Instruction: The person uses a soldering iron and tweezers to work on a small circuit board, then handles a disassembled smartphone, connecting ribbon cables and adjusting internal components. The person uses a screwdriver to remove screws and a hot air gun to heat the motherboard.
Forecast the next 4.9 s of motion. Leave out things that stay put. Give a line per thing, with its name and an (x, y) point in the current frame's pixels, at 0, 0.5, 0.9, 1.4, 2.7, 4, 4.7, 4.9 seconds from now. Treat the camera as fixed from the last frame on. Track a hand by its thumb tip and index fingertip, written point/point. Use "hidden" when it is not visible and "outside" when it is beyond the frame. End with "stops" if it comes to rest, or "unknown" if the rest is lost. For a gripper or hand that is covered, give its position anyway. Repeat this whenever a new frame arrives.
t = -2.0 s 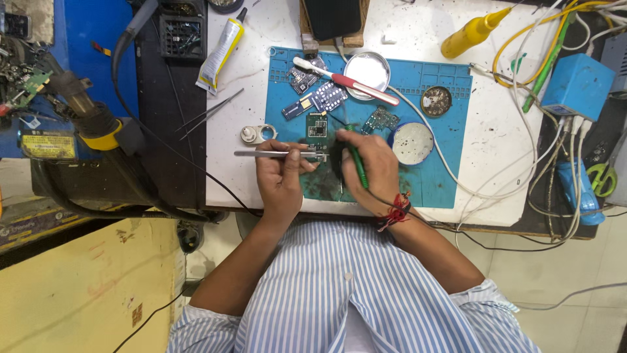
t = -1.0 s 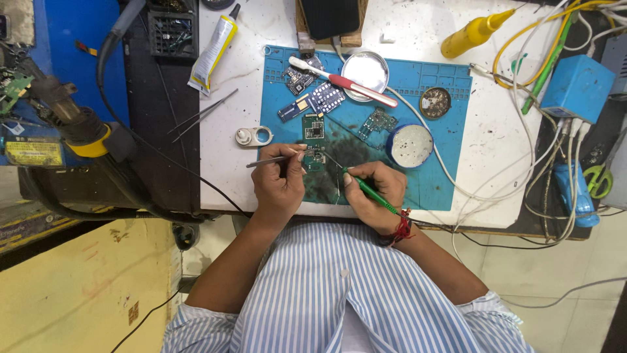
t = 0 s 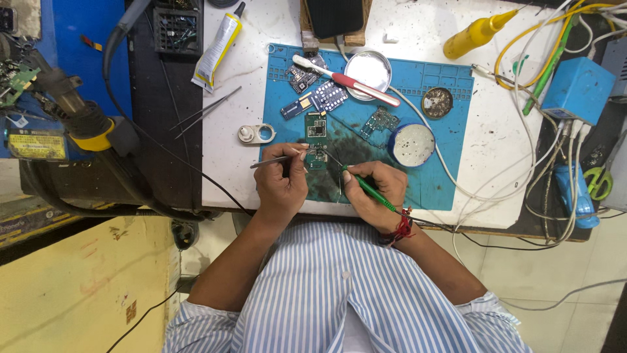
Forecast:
green-handled soldering iron: (364, 184) (384, 223) (389, 181) (422, 295) outside outside outside outside
silver flat tweezers: (280, 159) (305, 200) (307, 157) (355, 274) outside outside outside outside
left hand: (303, 148)/(295, 147) (325, 195)/(318, 193) (332, 158)/(324, 157) (372, 267)/(366, 268) outside outside outside outside
right hand: (349, 168)/(355, 166) (369, 212)/(373, 210) (377, 177)/(381, 175) (410, 283)/(414, 283) outside outside outside outside

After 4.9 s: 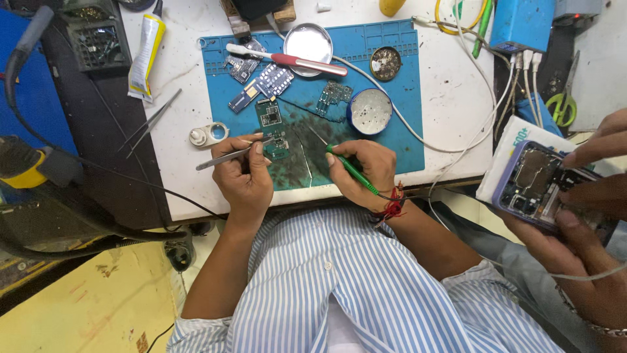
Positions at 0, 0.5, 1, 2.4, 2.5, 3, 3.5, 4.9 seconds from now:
green-handled soldering iron: (346, 163) (333, 102) (328, 86) (325, 97) (328, 104) (334, 134) (337, 143) (360, 137)
silver flat tweezers: (234, 154) (232, 100) (232, 88) (232, 101) (234, 107) (245, 134) (249, 144) (269, 134)
left hand: (258, 146)/(248, 144) (256, 93)/(244, 91) (254, 80)/(244, 77) (255, 93)/(245, 92) (257, 98)/(247, 96) (265, 124)/(256, 123) (270, 134)/(261, 133) (288, 124)/(280, 123)
right hand: (332, 156)/(337, 150) (318, 95)/(322, 89) (312, 78)/(316, 73) (309, 91)/(313, 86) (312, 96)/(316, 92) (320, 126)/(325, 125) (324, 136)/(328, 134) (472, 114)/(434, 107)

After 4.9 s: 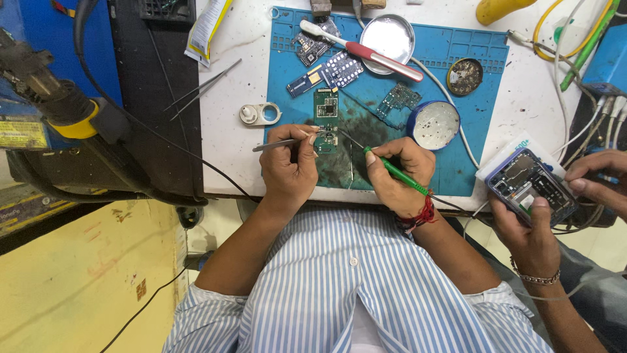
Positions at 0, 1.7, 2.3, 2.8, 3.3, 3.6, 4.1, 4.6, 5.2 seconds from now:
silver flat tweezers: (288, 142) (236, 189) (241, 191) (248, 187) (265, 175) (281, 169) (305, 160) (270, 145) (273, 133)
green rectangular circuit board: (326, 121) (326, 121) (326, 121) (326, 121) (326, 121) (326, 121) (315, 117) (300, 110) (304, 95)
round blue tin of white paste: (434, 125) (434, 125) (434, 125) (434, 125) (434, 125) (423, 142) (532, 84) stops
left hand: (312, 135)/(304, 133) (269, 174)/(255, 169) (273, 169)/(259, 162) (280, 168)/(267, 163) (286, 163)/(283, 161) (325, 166)/(307, 173) (314, 151)/(297, 148) (279, 130)/(264, 137) (283, 127)/(271, 125)

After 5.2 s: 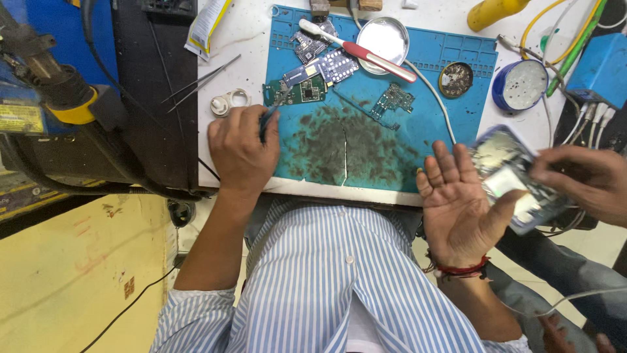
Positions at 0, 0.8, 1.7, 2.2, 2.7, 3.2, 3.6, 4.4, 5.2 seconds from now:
silver flat tweezers: (265, 120) (245, 95) stops
disassembled smartphone: (514, 179) (422, 147) (415, 146) (340, 132) (321, 134) (340, 126) (358, 125) (351, 118) (354, 117)
tiny metal phone component: hidden hidden hidden hidden hidden hidden (464, 123) (412, 112) hidden
left hand: (276, 115)/(264, 113) (320, 144)/(303, 112) (383, 166)/(410, 103) (317, 169)/(303, 120) (301, 167)/(284, 117) (317, 158)/(307, 108) (332, 157)/(327, 105) (333, 150)/(328, 87) (330, 148)/(326, 87)
right hand: (515, 195)/(454, 155) (426, 168)/(403, 162) (418, 183)/(395, 182) (481, 143)/(448, 129) (516, 114)/(506, 113) (573, 117)/(553, 116) (516, 110)/(479, 108) (498, 90)/(404, 76) (435, 82)/(411, 43)

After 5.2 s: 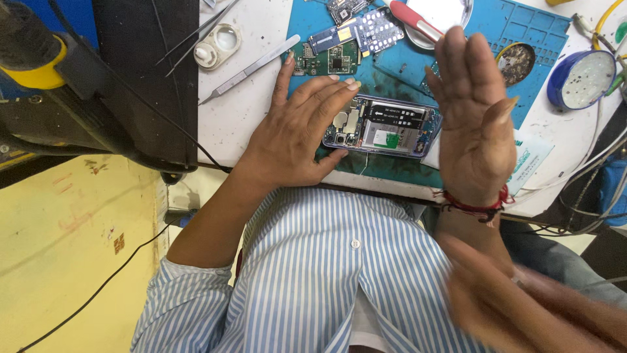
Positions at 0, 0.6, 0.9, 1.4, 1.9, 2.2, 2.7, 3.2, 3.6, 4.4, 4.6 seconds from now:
disassembled smartphone: (382, 126) (378, 135) (374, 135) (373, 135) (378, 132) (368, 135) (370, 136) (371, 136) (376, 132) (381, 119) (381, 119)
tiny metal phone component: hidden hidden hidden hidden hidden (359, 124) (356, 119) hidden hidden (354, 152) (355, 151)
left hand: (347, 154)/(353, 86) (342, 164)/(347, 97) (336, 164)/(343, 96) (340, 164)/(344, 99) (349, 167)/(351, 99) (347, 167)/(349, 97) (346, 164)/(348, 93) (347, 164)/(350, 93) (348, 162)/(349, 95) (345, 167)/(343, 156) (346, 165)/(348, 153)
right hand: (501, 113)/(474, 50) (429, 245)/(454, 183) (516, 261)/(553, 239) (553, 253)/(587, 250) (383, 157)/(389, 150) (360, 134)/(369, 120) (361, 128)/(369, 112) (372, 136)/(376, 127) (400, 142)/(416, 135) (362, 154)/(366, 148) (365, 152)/(368, 145)

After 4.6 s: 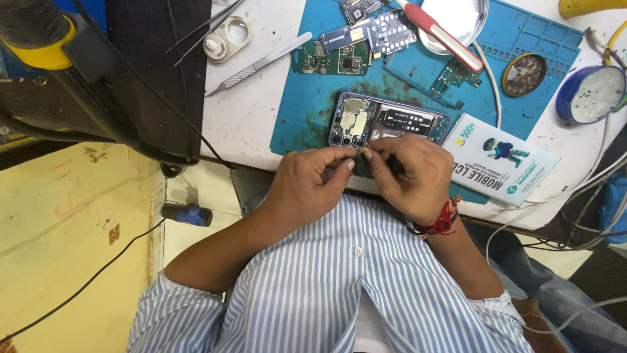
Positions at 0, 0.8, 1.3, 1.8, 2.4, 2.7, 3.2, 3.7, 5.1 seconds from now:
tiny metal phone component: (360, 150) (363, 144) (364, 140) (360, 139) (363, 140) (364, 141) (365, 142) (367, 142) (371, 144)
left hand: (350, 164)/(352, 153) (353, 155)/(358, 146) (356, 150)/(358, 141) (349, 150)/(356, 141) (356, 150)/(359, 144) (358, 150)/(361, 144) (359, 150)/(360, 143) (361, 151)/(363, 145) (365, 152)/(366, 146)
right hand: (370, 151)/(374, 145) (370, 149)/(377, 142) (372, 149)/(378, 137) (369, 144)/(379, 132) (369, 148)/(378, 138) (373, 148)/(383, 134) (373, 147)/(385, 133) (375, 146)/(391, 142) (380, 147)/(401, 140)

